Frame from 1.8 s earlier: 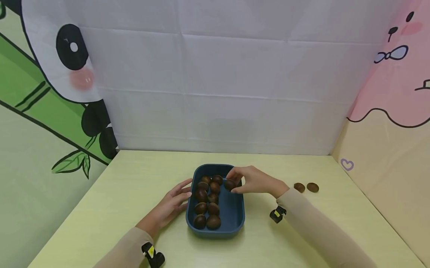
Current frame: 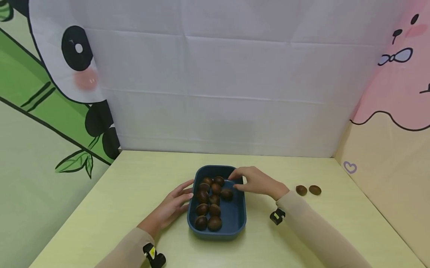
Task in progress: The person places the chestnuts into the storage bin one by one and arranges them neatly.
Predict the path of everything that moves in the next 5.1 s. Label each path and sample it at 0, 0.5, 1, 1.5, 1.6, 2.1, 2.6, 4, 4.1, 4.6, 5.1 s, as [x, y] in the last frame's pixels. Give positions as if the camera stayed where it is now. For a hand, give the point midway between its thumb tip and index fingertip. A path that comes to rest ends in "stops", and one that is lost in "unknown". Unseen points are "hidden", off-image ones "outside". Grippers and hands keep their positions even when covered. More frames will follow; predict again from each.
brown chestnut: [302, 191] [302, 191] [302, 191] [301, 190] [301, 190] [298, 187] [282, 180] [227, 204] [227, 205] [226, 208] [226, 208]
right hand: [226, 182] [255, 178] [287, 182] [291, 189] [291, 189] [288, 186] [273, 179] [220, 204] stops

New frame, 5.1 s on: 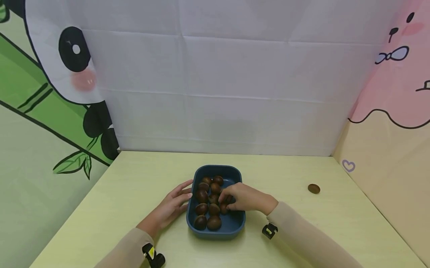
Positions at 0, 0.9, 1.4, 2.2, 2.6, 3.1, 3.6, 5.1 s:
brown chestnut: [314, 189] [314, 189] [314, 189] [313, 188] [306, 184] [282, 179] [249, 185] [227, 224]
right hand: [218, 204] [255, 178] [297, 180] [303, 186] [296, 182] [274, 178] [241, 185] [220, 220]

